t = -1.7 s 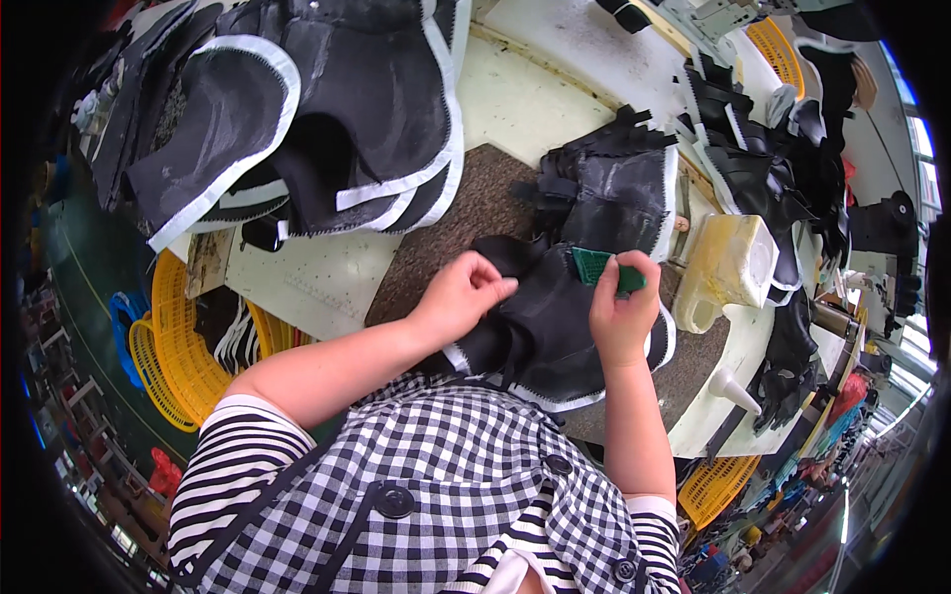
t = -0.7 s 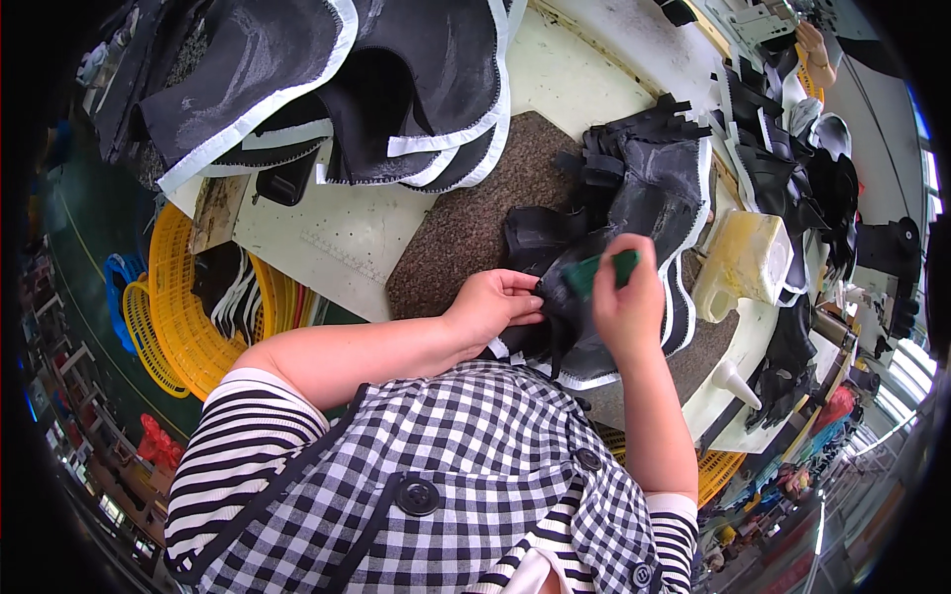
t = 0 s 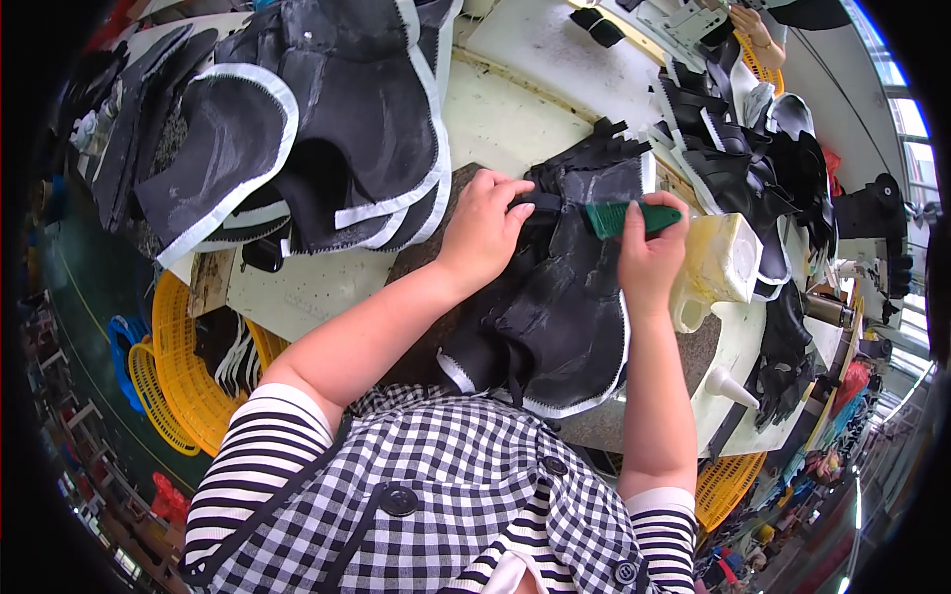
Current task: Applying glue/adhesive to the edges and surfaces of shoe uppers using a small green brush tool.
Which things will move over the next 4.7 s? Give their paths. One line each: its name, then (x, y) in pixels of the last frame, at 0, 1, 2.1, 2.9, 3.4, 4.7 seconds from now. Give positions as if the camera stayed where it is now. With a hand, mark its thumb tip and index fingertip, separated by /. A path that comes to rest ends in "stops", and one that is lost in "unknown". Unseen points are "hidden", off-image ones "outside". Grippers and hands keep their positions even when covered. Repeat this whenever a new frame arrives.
green glue brush: (630, 218) (651, 238) (685, 259) (723, 377) (709, 358) (691, 231)
black shoe upper with white trim: (565, 282) (573, 269) (577, 284) (646, 174) (282, 35) (282, 123)
black shoe upper with white trim: hidden hidden hidden (565, 297) (565, 297) (565, 272)
left hand: (530, 211)/(527, 198) (566, 195)/(563, 183) (539, 203)/(536, 184) (666, 116)/(666, 112) (221, 125)/(231, 107) (569, 236)/(578, 197)
right hand: (631, 208)/(646, 201) (654, 228)/(670, 214) (693, 265)/(698, 258) (734, 392)/(738, 376) (721, 371)/(728, 359) (705, 229)/(708, 225)

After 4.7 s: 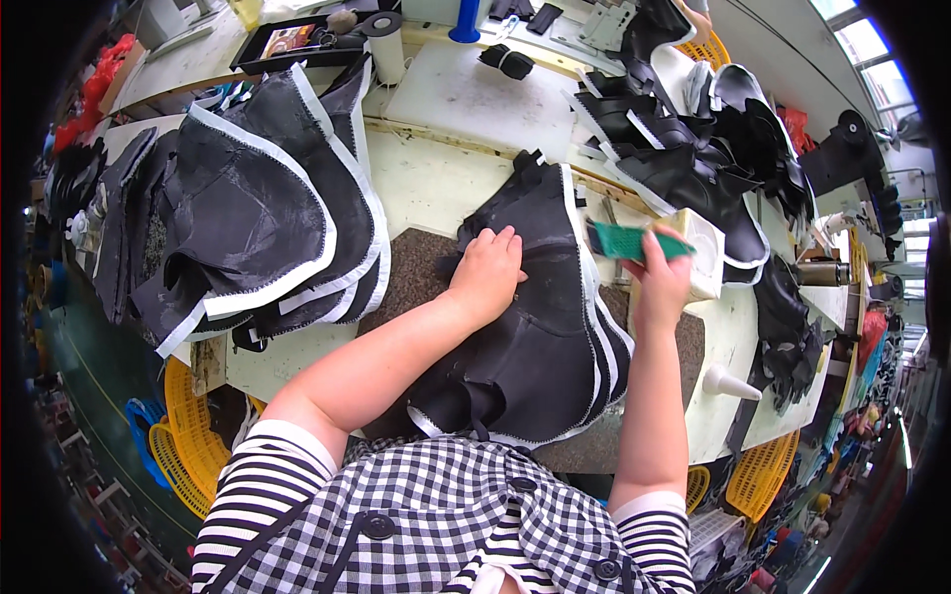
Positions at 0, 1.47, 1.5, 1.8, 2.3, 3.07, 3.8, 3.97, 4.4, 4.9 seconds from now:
green glue brush: (639, 242) (603, 204) (603, 205) (609, 208) (575, 206) (578, 300) (594, 298) (596, 299) (602, 284) (575, 200)
left hand: (519, 276)/(518, 236) (514, 263)/(496, 236) (512, 265)/(495, 238) (510, 273)/(492, 246) stops
right hand: (653, 236)/(657, 231) (603, 192)/(614, 184) (603, 194)/(613, 185) (610, 195)/(615, 185) (576, 194)/(583, 180) (585, 294)/(579, 289) (584, 288)/(600, 291) (594, 289)/(607, 294) (601, 266)/(613, 265) (577, 194)/(579, 181)

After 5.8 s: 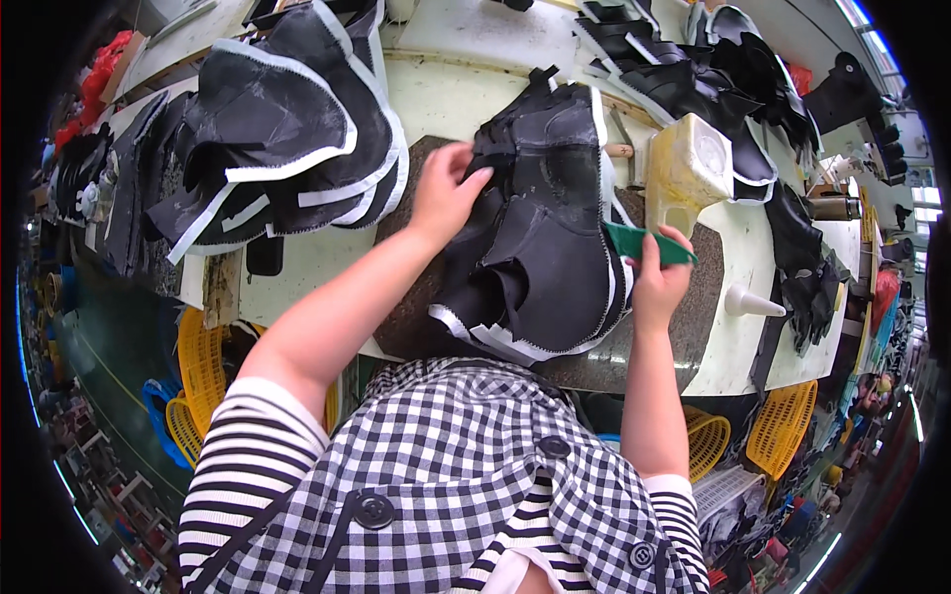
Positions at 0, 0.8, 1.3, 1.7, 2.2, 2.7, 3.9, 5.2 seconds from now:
green glue brush: (648, 247) (705, 234) (649, 230) (609, 240) (597, 318) (600, 339) (556, 354) (594, 348)
left hand: (489, 174)/(476, 158) (501, 300)/(499, 289) (501, 295)/(499, 288) (496, 303)/(494, 298) (494, 310)/(494, 295) (492, 310)/(492, 301) (508, 316)/(503, 283) (489, 319)/(487, 313)
right hand: (652, 236)/(664, 228) (713, 226)/(720, 220) (662, 221)/(663, 213) (613, 234)/(611, 226) (597, 320)/(597, 312) (600, 339)/(603, 333) (558, 350)/(556, 344) (586, 349)/(592, 349)

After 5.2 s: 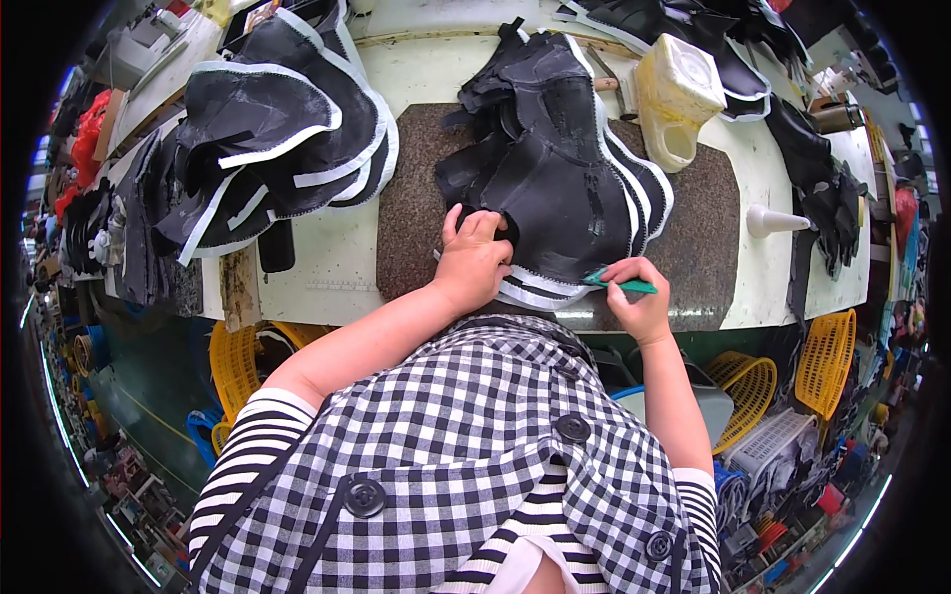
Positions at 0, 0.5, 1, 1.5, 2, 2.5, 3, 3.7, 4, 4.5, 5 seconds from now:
green glue brush: (620, 282) (629, 248) (626, 242) (683, 181) (719, 160) (576, 266) (562, 256) (599, 249) (620, 242) (718, 153) (703, 167)
left hand: (507, 271)/(503, 265) (503, 267)/(501, 262) (503, 267)/(503, 262) (486, 268)/(491, 256) (492, 273)/(490, 263) (491, 271)/(491, 267) (489, 267)/(492, 266) (476, 192)/(478, 205) (467, 192)/(470, 202) (457, 186)/(468, 198) (471, 183)/(485, 190)
right hand: (611, 285)/(617, 283) (626, 251)/(630, 244) (620, 250)/(623, 244) (696, 169)/(694, 163) (726, 143)/(726, 142) (581, 258)/(584, 250) (569, 255)/(568, 247) (600, 245)/(603, 237) (627, 234)/(632, 227) (720, 145)/(721, 140) (707, 154)/(708, 148)

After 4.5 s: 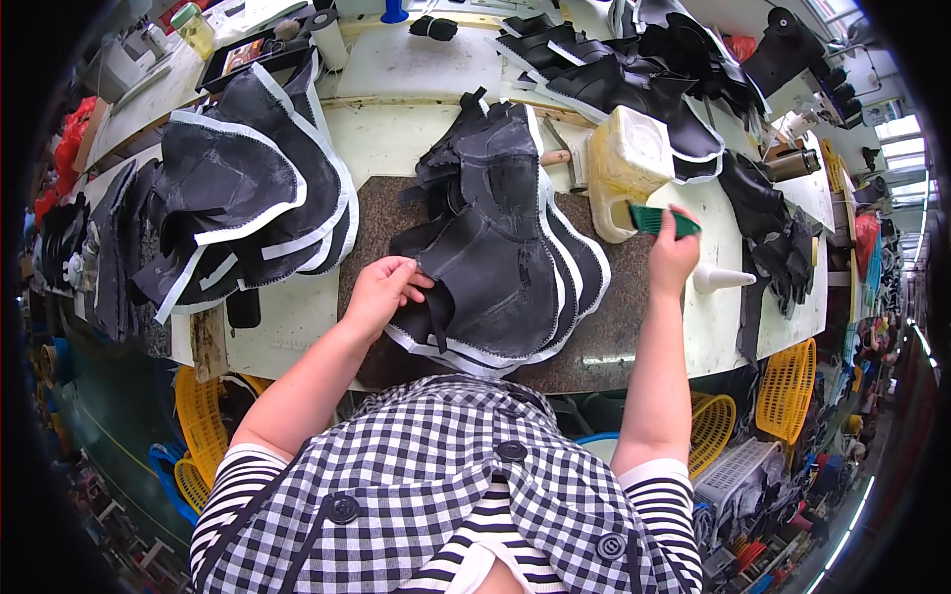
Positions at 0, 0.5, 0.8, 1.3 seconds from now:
green glue brush: (663, 221) (646, 238) (511, 253) (482, 243)
black shoe upper with white trim: (493, 241) (493, 236) (495, 231) (487, 218)
left hand: (411, 261)/(421, 271) (423, 260)/(437, 265) (428, 263)/(443, 270) (427, 263)/(443, 273)
right hand: (665, 213)/(667, 208) (650, 225)/(652, 218) (502, 259)/(513, 248) (470, 254)/(480, 245)

